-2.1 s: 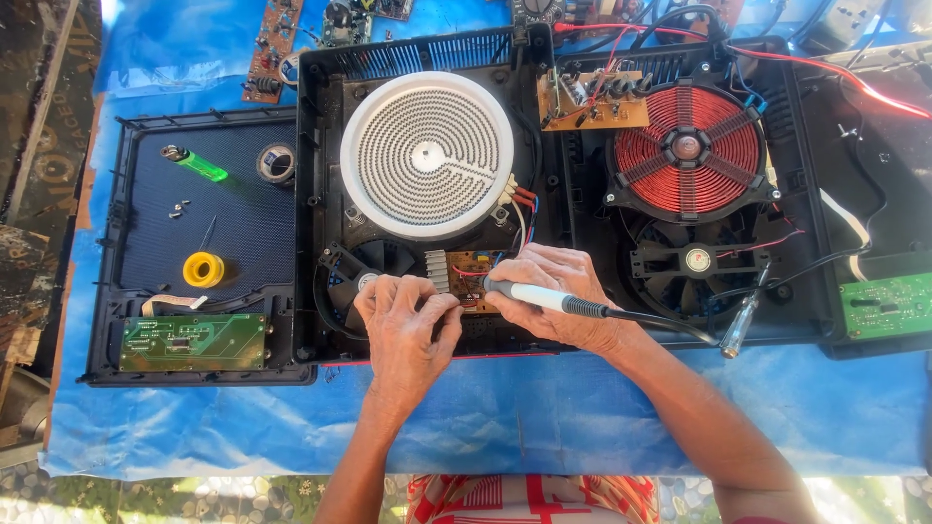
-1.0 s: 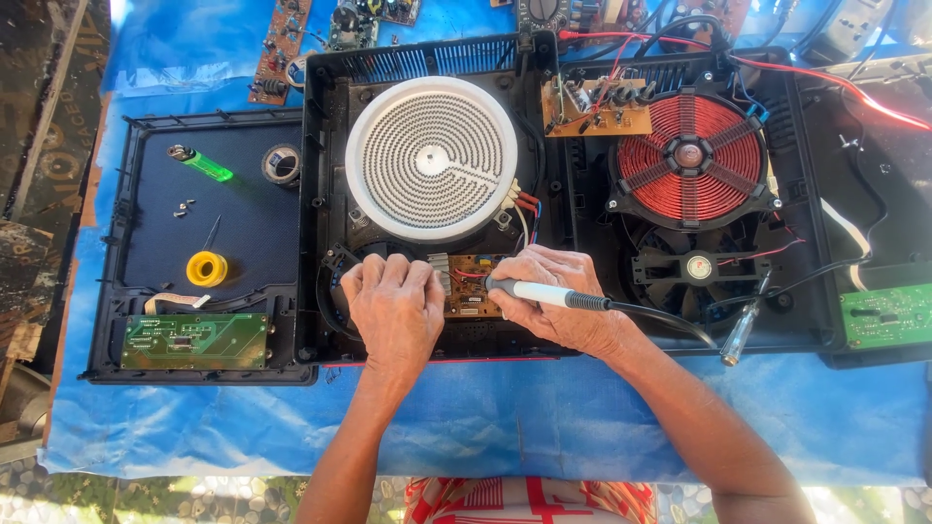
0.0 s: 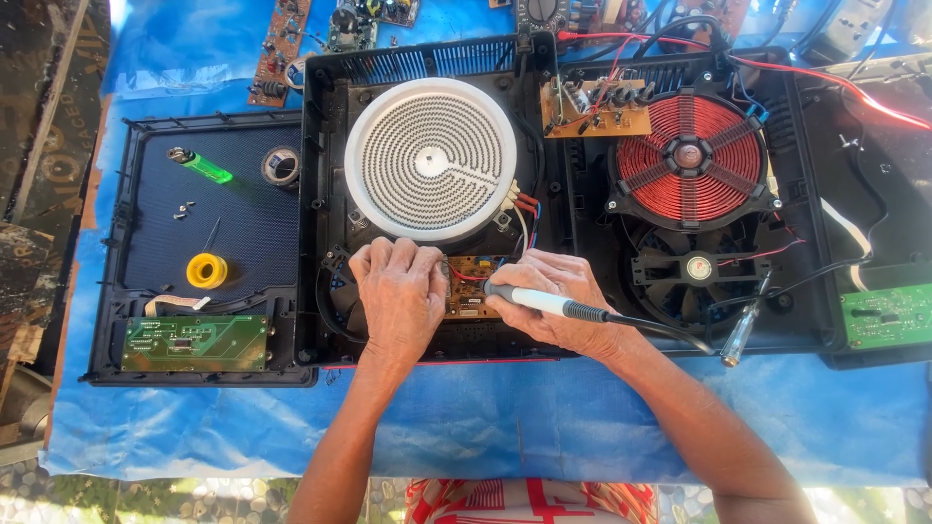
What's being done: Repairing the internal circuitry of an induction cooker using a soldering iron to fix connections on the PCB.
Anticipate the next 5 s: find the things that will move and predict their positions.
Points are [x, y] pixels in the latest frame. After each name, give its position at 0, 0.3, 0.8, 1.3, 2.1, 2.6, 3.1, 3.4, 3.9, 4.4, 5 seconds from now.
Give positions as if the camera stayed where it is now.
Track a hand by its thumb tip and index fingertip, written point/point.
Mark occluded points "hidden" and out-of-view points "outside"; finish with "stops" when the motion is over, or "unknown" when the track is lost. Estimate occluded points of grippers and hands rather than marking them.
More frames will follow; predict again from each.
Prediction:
white and grey soldering iron: [540, 301] [541, 294] [544, 291] [543, 294] [534, 294] [546, 275] [541, 278] [541, 276] [535, 286] stops
left hand: [434, 262]/[441, 258] [458, 272]/[457, 272] [469, 272]/[466, 273] stops

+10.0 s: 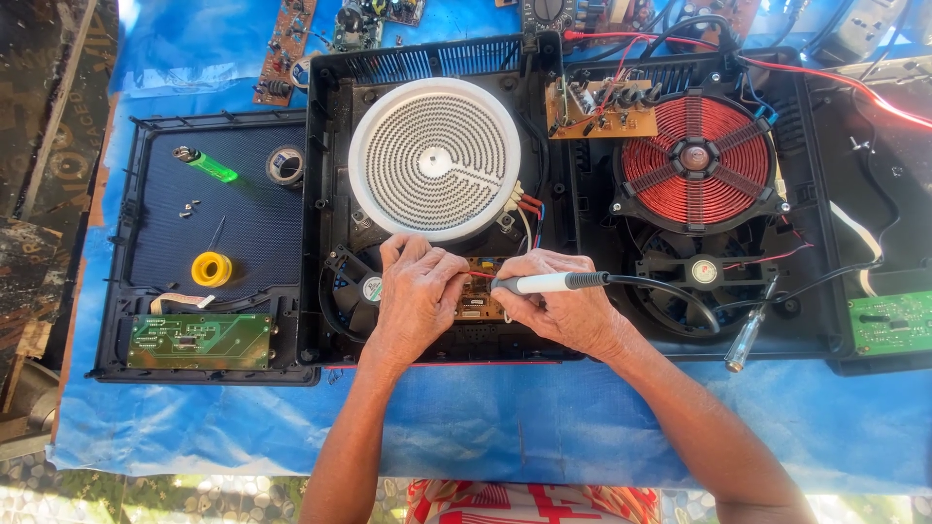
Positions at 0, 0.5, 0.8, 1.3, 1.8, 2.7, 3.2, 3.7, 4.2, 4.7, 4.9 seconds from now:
white and grey soldering iron: [542, 282] [544, 284] [543, 283] [549, 283] [548, 281] [538, 296] [540, 303] [537, 303] [621, 263] [631, 251] [607, 259]
left hand: [469, 267]/[465, 274] [468, 269]/[465, 274] [468, 269]/[466, 274] [468, 267]/[466, 274] [469, 268]/[465, 273] [469, 269]/[466, 274] [469, 270]/[466, 275] [472, 271]/[471, 276] [484, 266]/[487, 267] [505, 277]/[489, 275] [516, 279]/[504, 270]
right hand: [497, 288]/[502, 276] [499, 288]/[503, 276] [498, 288]/[502, 275] [501, 288]/[505, 273] [502, 285]/[506, 272] [494, 299]/[496, 288] [493, 301]/[495, 289] [493, 300]/[497, 288] [561, 255]/[562, 263] [586, 247]/[587, 260] [570, 253]/[573, 260]

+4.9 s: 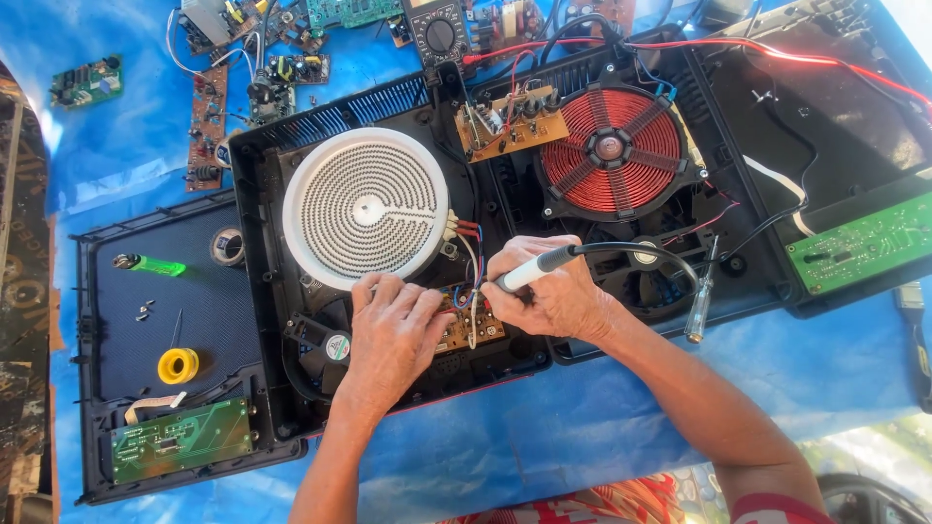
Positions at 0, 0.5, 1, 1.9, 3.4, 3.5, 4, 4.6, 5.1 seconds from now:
white and grey soldering iron: [521, 274] [523, 277] [556, 278] [499, 323] [490, 313] [491, 317] [489, 318] [484, 319] [490, 309]
right hand: [487, 275]/[491, 282] [487, 279]/[490, 283] [496, 285]/[498, 284] [450, 318]/[456, 309] [450, 310]/[457, 305] [450, 311]/[457, 306] [449, 312]/[458, 310] [453, 309]/[459, 305] [453, 306]/[461, 303]

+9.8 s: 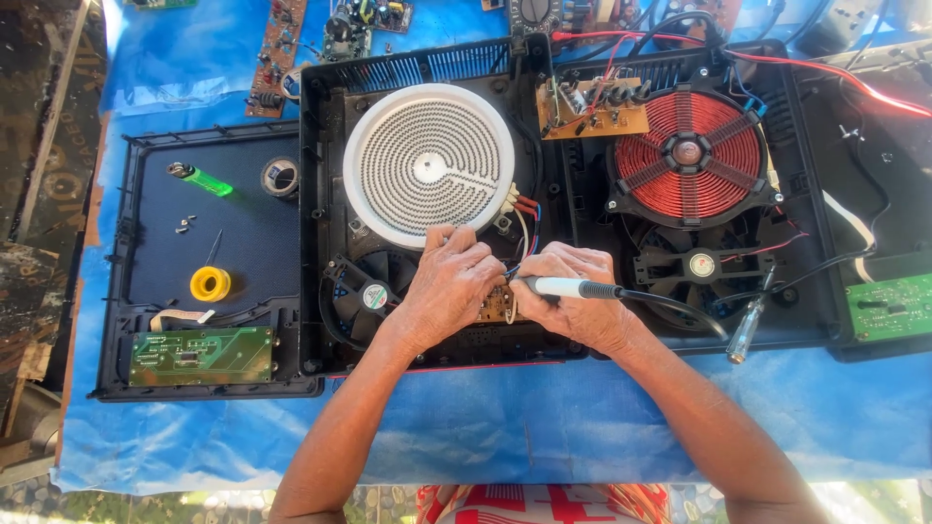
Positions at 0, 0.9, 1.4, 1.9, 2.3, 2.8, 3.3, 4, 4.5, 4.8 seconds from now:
white and grey soldering iron: [558, 287] [564, 278] [560, 278] [551, 282] [552, 289] [554, 286] [612, 289] [579, 306] [573, 338] [578, 330]
right hand: [512, 274]/[520, 273] [509, 272]/[518, 274] [502, 273]/[513, 277] [505, 271]/[511, 275] [504, 273]/[511, 277] [506, 275]/[514, 276] [548, 273]/[551, 280] [526, 292]/[531, 293] [518, 317]/[520, 303] [521, 316]/[521, 298]

